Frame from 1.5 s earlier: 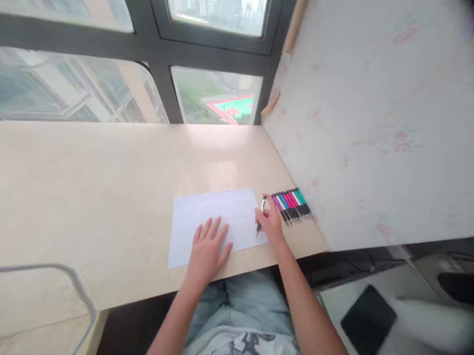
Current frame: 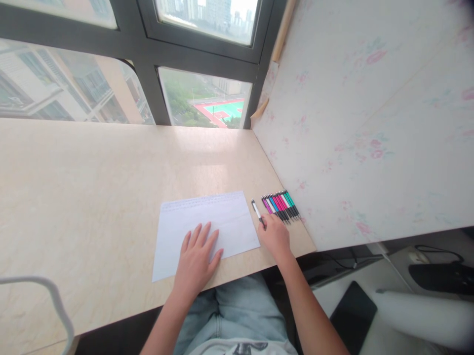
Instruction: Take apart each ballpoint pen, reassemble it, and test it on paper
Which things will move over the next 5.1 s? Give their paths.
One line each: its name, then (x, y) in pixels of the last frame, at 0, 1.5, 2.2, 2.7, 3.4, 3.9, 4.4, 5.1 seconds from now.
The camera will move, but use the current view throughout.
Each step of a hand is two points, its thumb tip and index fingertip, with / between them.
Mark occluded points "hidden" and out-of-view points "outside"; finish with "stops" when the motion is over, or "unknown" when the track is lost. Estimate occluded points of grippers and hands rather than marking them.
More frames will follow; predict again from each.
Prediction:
white pen with black grip: (258, 214) (265, 211) (265, 211) (265, 211) (265, 206) (269, 201) (280, 202) (272, 203)
bunch of colored ballpoint pens: (281, 206) (281, 206) (281, 206) (281, 206) (275, 201) stops
left hand: (218, 250)/(218, 232) (217, 242)/(220, 227) (216, 244)/(220, 240) (216, 244)/(219, 240) (216, 245)/(219, 240) (215, 245)/(219, 240) (210, 244)/(218, 240) (215, 245)/(219, 241)
right hand: (263, 224)/(261, 219) (247, 230)/(241, 225) (252, 229)/(245, 224) (270, 212)/(279, 200) (273, 209)/(274, 206) (277, 204)/(277, 203) (280, 204)/(287, 205) (283, 208)/(283, 205)

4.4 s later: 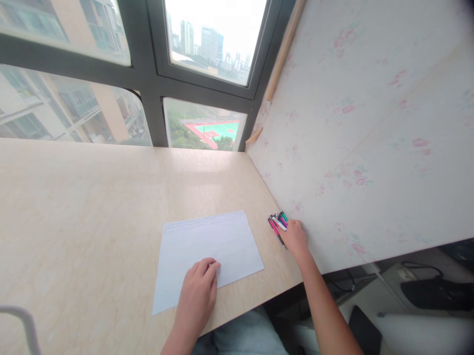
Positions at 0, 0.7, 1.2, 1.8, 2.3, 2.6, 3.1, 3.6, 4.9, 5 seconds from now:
bunch of colored ballpoint pens: (279, 223) (275, 221) (274, 222) (269, 233) (165, 261) (125, 254) (135, 247) (126, 252) (125, 258) (125, 258)
left hand: (213, 274)/(221, 269) (218, 275)/(222, 271) (215, 278)/(222, 272) (217, 277)/(224, 273) (161, 265)/(164, 253) (125, 263)/(113, 251) (127, 263)/(134, 252) (120, 263)/(123, 263) (201, 280)/(208, 270) (214, 282)/(220, 268)
right hand: (279, 226)/(286, 227) (282, 230)/(282, 226) (284, 228)/(282, 225) (262, 237)/(263, 231) (165, 260)/(169, 238) (136, 248)/(139, 245) (140, 242)/(143, 242) (137, 254)/(131, 242) (245, 252)/(241, 249) (240, 258)/(237, 247)

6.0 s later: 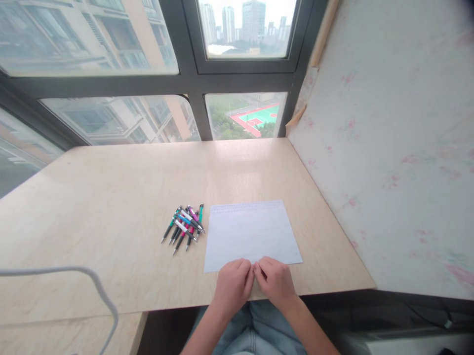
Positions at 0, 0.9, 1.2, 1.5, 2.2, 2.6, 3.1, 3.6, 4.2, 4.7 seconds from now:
purple ballpoint pen: (195, 217) (195, 217) (195, 217) (195, 217) (195, 217) (197, 220) (229, 225) (243, 250) (237, 249) (234, 248)
black rubber pen grip: hidden hidden hidden hidden hidden hidden (243, 221) (258, 247) (253, 249) (251, 248)
left hand: (251, 269)/(250, 282) (251, 268)/(249, 279) (251, 269)/(249, 280) (249, 267)/(248, 279) (247, 272)/(254, 272) (247, 271)/(254, 271) (231, 254)/(229, 240) (237, 249)/(245, 249) (237, 250)/(244, 248) (241, 247)/(249, 248)
right hand: (259, 264)/(262, 278) (259, 263)/(262, 277) (260, 266)/(264, 280) (261, 265)/(263, 279) (202, 231)/(207, 229) (206, 228)/(209, 230) (251, 216)/(250, 222) (267, 239)/(271, 256) (263, 241)/(263, 260) (260, 241)/(265, 260)

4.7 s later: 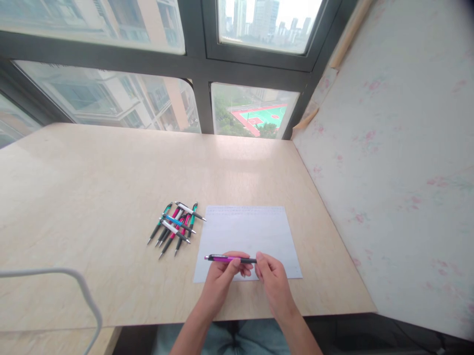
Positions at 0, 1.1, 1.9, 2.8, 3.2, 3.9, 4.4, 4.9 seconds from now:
purple ballpoint pen: (231, 259) (230, 277) (228, 253) (228, 249) (235, 255) (237, 262) (236, 247) (226, 248)
black rubber pen grip: (249, 260) (249, 262) (245, 253) (242, 257) (243, 273) (245, 287) (248, 263) (242, 251)
left hand: (239, 259)/(247, 259) (245, 275)/(252, 265) (238, 251)/(246, 251) (234, 253)/(239, 250) (237, 261)/(242, 253) (240, 273)/(244, 276) (244, 254)/(247, 255) (235, 248)/(233, 246)
right hand: (260, 253)/(263, 275) (255, 247)/(260, 272) (254, 250)/(257, 270) (251, 257)/(246, 273) (247, 286)/(246, 304) (248, 302)/(248, 325) (254, 269)/(250, 281) (252, 254)/(250, 260)

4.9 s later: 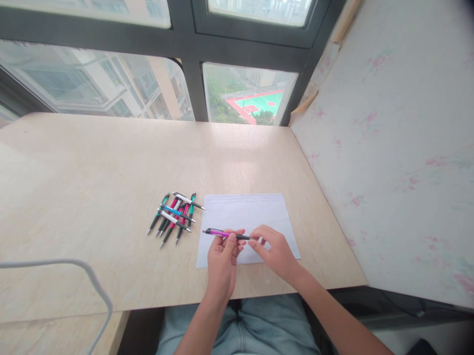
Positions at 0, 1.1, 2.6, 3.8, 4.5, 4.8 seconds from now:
small silver pen tip cone: (250, 238) (255, 229) (258, 227) (261, 216) (267, 213) (267, 215)
right hand: (252, 239)/(250, 245) (254, 234)/(252, 231) (260, 229)/(257, 227) (264, 218)/(262, 217) (271, 216)/(267, 215) (271, 218)/(268, 212)

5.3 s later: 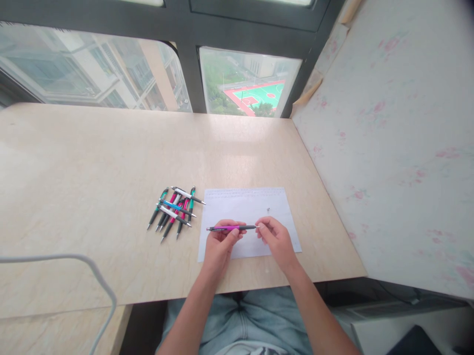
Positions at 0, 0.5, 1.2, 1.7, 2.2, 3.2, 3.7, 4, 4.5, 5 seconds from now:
black rubber pen grip: (249, 227) (247, 225) (247, 225) (252, 224) (267, 216) (264, 210) stops
right hand: (259, 225)/(256, 227) (258, 223)/(257, 229) (259, 223)/(258, 231) (259, 226)/(257, 225) (273, 223)/(270, 221) (266, 217)/(268, 218) (268, 215)/(270, 217) (269, 216)/(270, 219) (255, 224)/(252, 238) (252, 226)/(252, 241)

